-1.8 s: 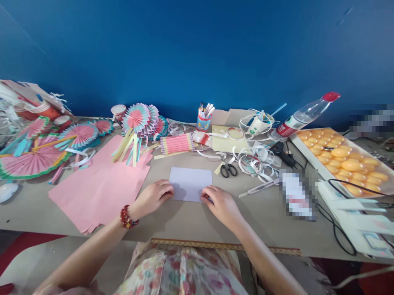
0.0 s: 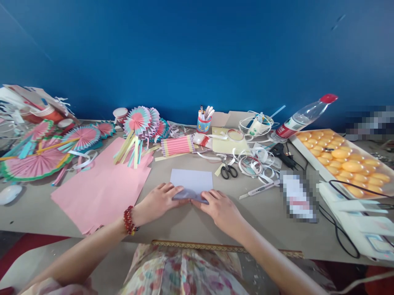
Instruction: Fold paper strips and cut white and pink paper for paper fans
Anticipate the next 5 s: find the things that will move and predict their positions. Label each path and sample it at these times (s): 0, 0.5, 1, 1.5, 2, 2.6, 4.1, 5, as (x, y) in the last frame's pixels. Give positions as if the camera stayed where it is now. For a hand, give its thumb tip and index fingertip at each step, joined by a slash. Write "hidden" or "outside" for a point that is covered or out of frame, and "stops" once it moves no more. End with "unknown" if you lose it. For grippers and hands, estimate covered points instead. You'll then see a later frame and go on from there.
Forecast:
left hand: (173, 199)/(190, 199) (176, 208)/(189, 201) (165, 221)/(172, 200) (162, 219)/(169, 199) (159, 205)/(163, 203) (177, 197)/(187, 188) (176, 191)/(175, 197) (172, 191)/(171, 196)
right hand: (207, 205)/(193, 201) (205, 209)/(194, 201) (227, 217)/(213, 205) (203, 210)/(198, 198) (197, 202)/(195, 201) (192, 210)/(194, 204) (203, 199)/(202, 202) (203, 198)/(203, 202)

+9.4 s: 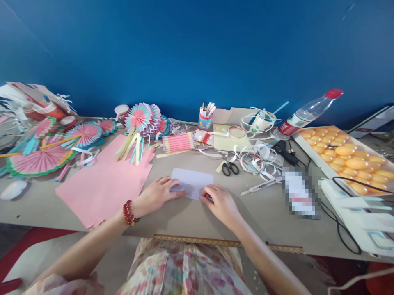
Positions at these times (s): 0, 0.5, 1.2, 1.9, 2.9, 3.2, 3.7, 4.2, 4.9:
left hand: (171, 191)/(187, 192) (174, 193)/(188, 194) (173, 194)/(186, 194) (185, 217)/(193, 196) (169, 217)/(172, 193) (169, 215)/(173, 193) (183, 206)/(186, 197) (179, 191)/(186, 188) (180, 195)/(180, 197)
right hand: (204, 197)/(205, 199) (211, 198)/(209, 201) (214, 199)/(200, 192) (204, 205)/(194, 198) (224, 209)/(210, 203) (208, 198)/(201, 194) (191, 205)/(192, 201) (210, 203)/(215, 190) (207, 200)/(203, 201)

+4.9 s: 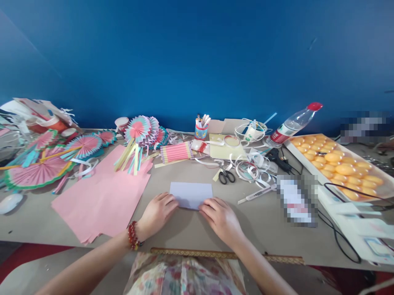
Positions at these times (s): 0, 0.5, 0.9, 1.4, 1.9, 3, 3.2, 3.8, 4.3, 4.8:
left hand: (177, 206)/(177, 207) (176, 197)/(176, 202) (175, 196)/(175, 200) (173, 197)/(174, 202) (173, 197)/(174, 202) (174, 197)/(174, 202) (173, 197)/(174, 202) (174, 197)/(174, 202) (173, 197)/(174, 202) (170, 200)/(185, 200)
right hand: (204, 210)/(201, 211) (198, 202)/(199, 205) stops

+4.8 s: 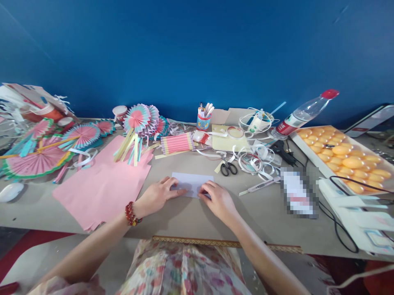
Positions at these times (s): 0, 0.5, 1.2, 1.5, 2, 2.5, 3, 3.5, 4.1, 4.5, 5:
pale lavender-white paper sheet: (192, 185) (192, 185) (192, 185) (192, 185) (192, 185) (192, 185) (200, 185) (198, 186) (193, 187) (198, 185) (194, 185)
left hand: (171, 190)/(186, 191) (173, 192)/(189, 194) (173, 192)/(188, 194) (173, 194)/(188, 193) (191, 215)/(192, 196) (178, 227)/(180, 197) (179, 219)/(180, 194) (188, 225)/(191, 194) (182, 209)/(185, 201) (180, 187)/(189, 180) (188, 193)/(190, 192)
right hand: (203, 194)/(201, 196) (214, 194)/(211, 196) (217, 195)/(211, 197) (216, 196)/(205, 193) (204, 205)/(196, 200) (209, 217)/(203, 200) (215, 215)/(212, 198) (225, 207)/(222, 196) (201, 199)/(199, 197) (201, 199)/(197, 190) (206, 194)/(202, 196)

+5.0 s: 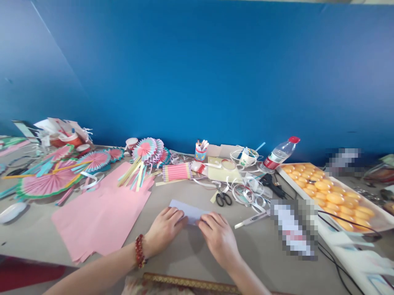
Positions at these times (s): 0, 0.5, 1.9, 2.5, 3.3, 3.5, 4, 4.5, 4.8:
left hand: (184, 222)/(186, 221) (181, 223)/(177, 226) (173, 211)/(173, 215) stops
right hand: (201, 224)/(197, 226) (197, 225)/(196, 230) (199, 217)/(197, 219) (199, 217)/(197, 220) (202, 218)/(199, 219) (202, 219)/(199, 219) (201, 217)/(199, 219) (205, 219)/(200, 219) (208, 220)/(203, 219)

